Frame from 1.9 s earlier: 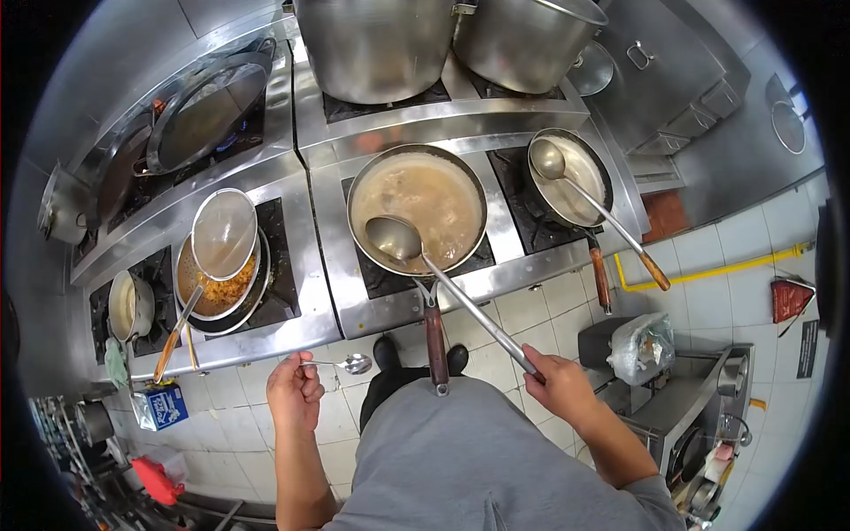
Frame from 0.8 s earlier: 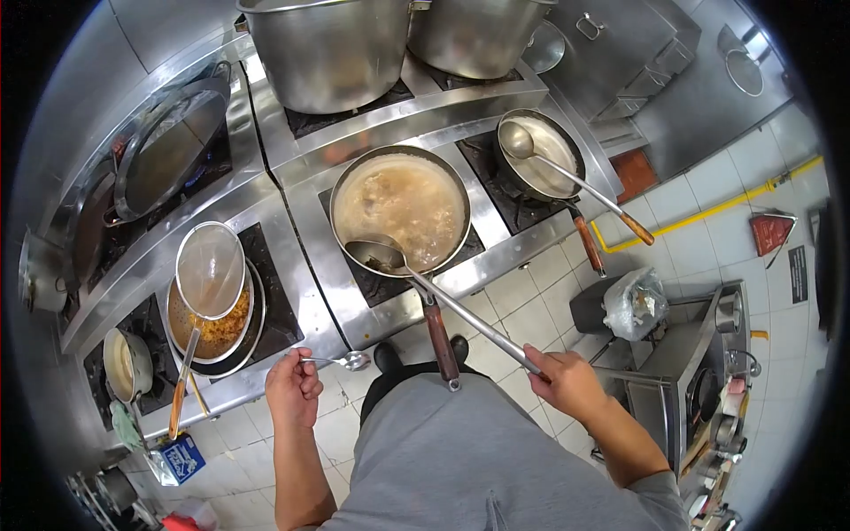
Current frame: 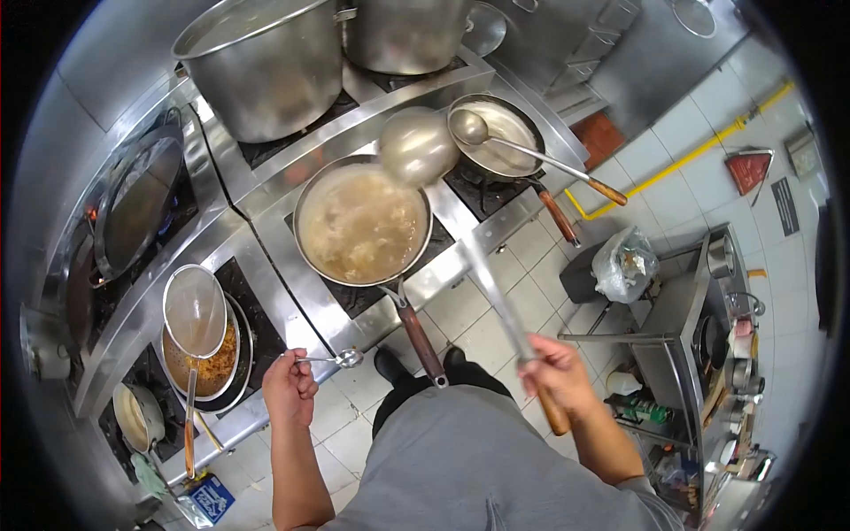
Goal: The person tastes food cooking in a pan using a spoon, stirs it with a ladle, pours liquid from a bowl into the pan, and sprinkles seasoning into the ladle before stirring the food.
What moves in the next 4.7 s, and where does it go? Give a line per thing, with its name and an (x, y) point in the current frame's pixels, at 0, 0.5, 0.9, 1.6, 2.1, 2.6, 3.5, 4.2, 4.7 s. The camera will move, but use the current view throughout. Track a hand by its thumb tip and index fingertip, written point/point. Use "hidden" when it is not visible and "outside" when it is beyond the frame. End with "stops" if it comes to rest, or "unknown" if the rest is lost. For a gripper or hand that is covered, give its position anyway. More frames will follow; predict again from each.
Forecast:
long steel ladle with wooden handle: (473, 252) (645, 304) (578, 429) outside outside outside outside outside (466, 279)
small metal spoon: (328, 358) (385, 466) outside outside outside outside outside outside outside
left hand: (288, 352)/(301, 354) (348, 480)/(364, 475) outside outside outside outside outside outside outside
right hand: (525, 366)/(517, 338) (630, 316)/(628, 322) (512, 401)/(517, 398) outside outside outside outside outside (484, 320)/(491, 310)

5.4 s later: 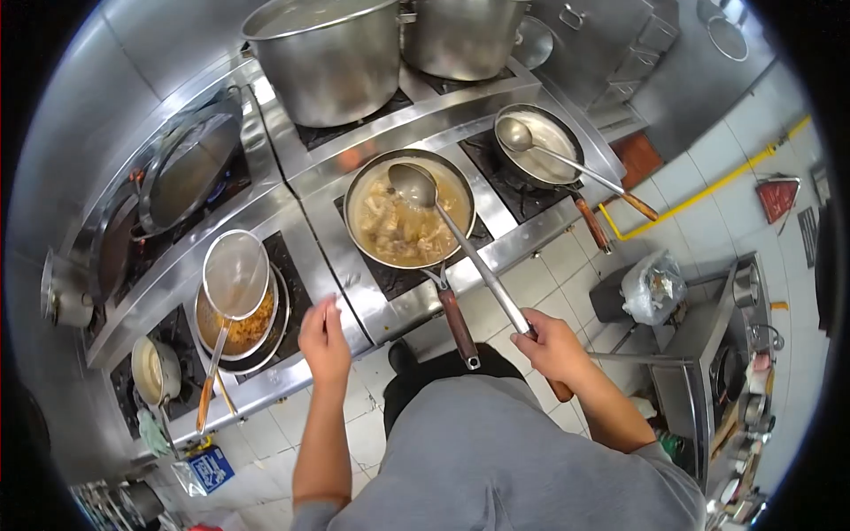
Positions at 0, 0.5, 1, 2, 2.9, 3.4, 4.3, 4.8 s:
long steel ladle with wooden handle: (470, 254) (501, 241) (485, 275) (462, 251) (505, 234) (505, 237) (486, 234) (468, 253)
small metal spoon: hidden hidden (345, 339) (391, 335) hidden hidden (403, 385) (404, 403)
left hand: (333, 308)/(332, 298) (395, 242)/(391, 238) (352, 325)/(349, 318) (369, 334)/(373, 335) (440, 315)/(436, 317) (442, 322)/(434, 327) (395, 367)/(396, 365) (383, 380)/(383, 378)
right hand: (516, 337)/(521, 329) (534, 316)/(540, 301) (520, 308)/(507, 315) (519, 308)/(515, 278) (555, 309)/(554, 284) (553, 301)/(551, 277) (546, 272)/(534, 251) (516, 264)/(494, 286)

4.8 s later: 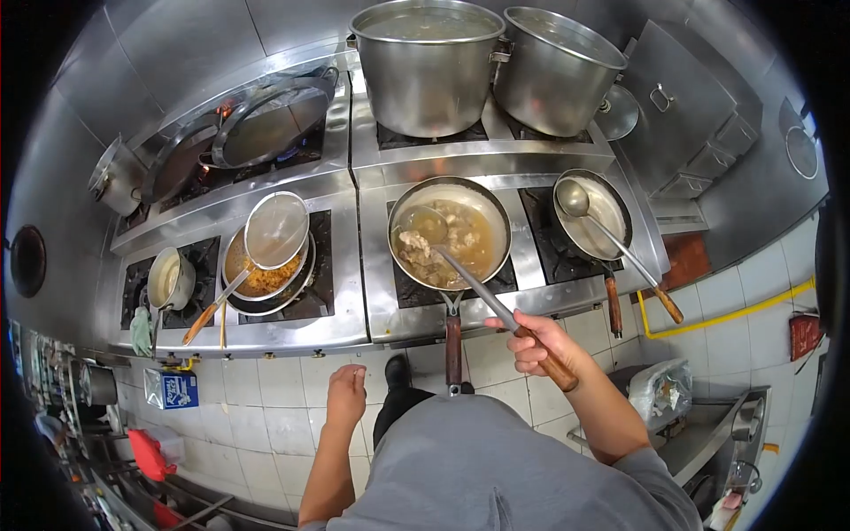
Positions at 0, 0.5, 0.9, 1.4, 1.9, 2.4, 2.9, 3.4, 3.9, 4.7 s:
long steel ladle with wooden handle: (478, 287) (500, 274) (488, 306) (477, 302) (472, 295) (456, 300) (506, 295) (502, 328) (520, 333) (523, 323)
small metal spoon: (371, 400) (363, 417) (348, 414) (332, 410) (316, 406) (328, 407) (321, 393) (344, 344) (424, 267) (431, 249)
left hand: (362, 371)/(363, 371) (356, 399)/(358, 397) (334, 396)/(337, 393) (328, 389)/(331, 387) (315, 395)/(318, 393) (328, 392)/(331, 389) (317, 390)/(321, 385) (320, 344)/(329, 343) (397, 261)/(405, 261) (407, 240)/(415, 241)
right hand: (518, 312)/(491, 325) (528, 327)/(510, 322) (503, 375)/(502, 350) (516, 366)/(518, 330) (495, 355)/(507, 320) (482, 324)/(463, 320) (521, 375)/(534, 349) (508, 386)/(509, 373) (527, 398)/(521, 380) (528, 380)/(522, 365)

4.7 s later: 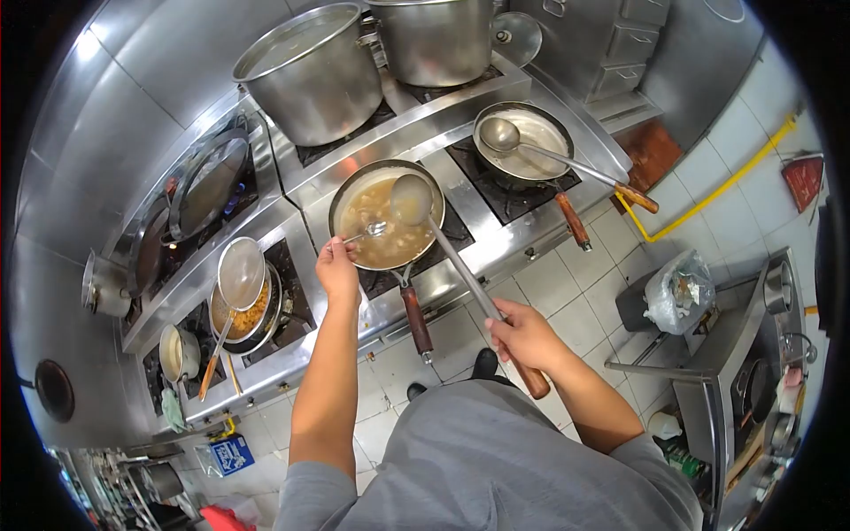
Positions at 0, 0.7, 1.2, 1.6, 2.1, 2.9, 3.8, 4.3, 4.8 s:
long steel ladle with wooden handle: (462, 269) (463, 288) (464, 265) (466, 267) (464, 263) (437, 267) (438, 211) (256, 430) (421, 496)
small metal spoon: (361, 235) (378, 238) (339, 245) (297, 321) (138, 421) hidden hidden hidden hidden
left hand: (336, 236)/(345, 234) (358, 231)/(367, 232) (293, 236)/(307, 240) (227, 273)/(256, 294) (159, 445)/(194, 465) (430, 311)/(428, 316) (371, 451)/(380, 455) outside unknown
right hand: (487, 324)/(481, 311) (502, 360)/(494, 338) (505, 349)/(511, 320) (504, 345)/(509, 318) (499, 348)/(505, 320) (458, 309)/(462, 298) (498, 275)/(495, 253) (357, 469)/(356, 454) (427, 489)/(433, 485)

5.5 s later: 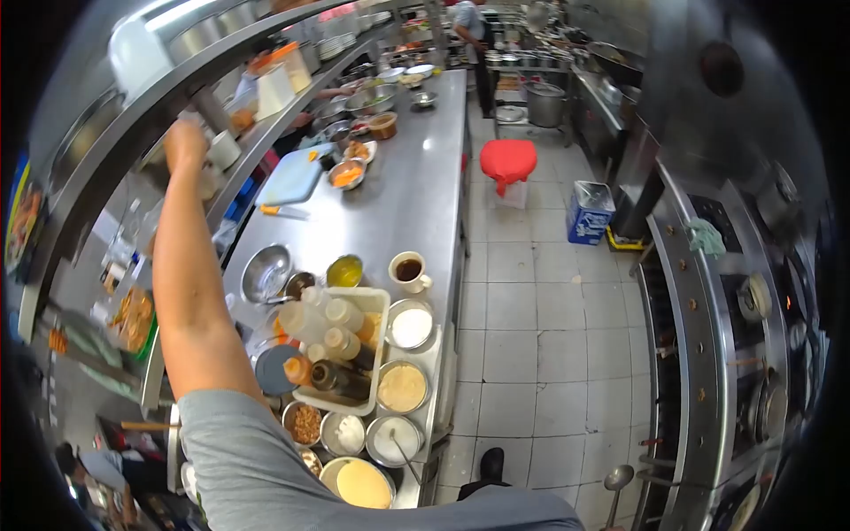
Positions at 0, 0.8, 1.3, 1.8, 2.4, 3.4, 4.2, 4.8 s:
long steel ladle with wooden handle: (614, 507) (606, 530) outside outside outside outside outside outside

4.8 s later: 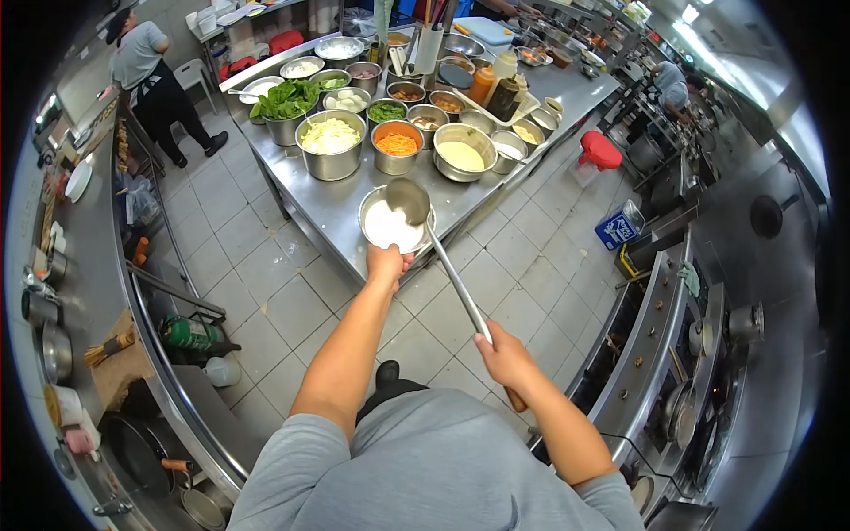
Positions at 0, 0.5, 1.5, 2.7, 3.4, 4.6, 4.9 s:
long steel ladle with wooden handle: (453, 276) (453, 281) (460, 275) (464, 271) (460, 287) (492, 302) (558, 363)
steel bowl of white liquid: (396, 222) (398, 219) (401, 219) (399, 223) (400, 220) (424, 232) (511, 261)
left hand: (396, 248)/(401, 243) (389, 240)/(394, 235) (383, 239)/(384, 233) (377, 244)/(385, 246) (375, 238)/(374, 235) (406, 251)/(410, 245) (498, 279)/(501, 276)
right hand: (477, 341)/(481, 336) (476, 341)/(484, 336) (482, 338)/(490, 338) (487, 337)/(493, 334) (486, 344)/(493, 336) (511, 366)/(518, 355) (546, 431)/(549, 427)

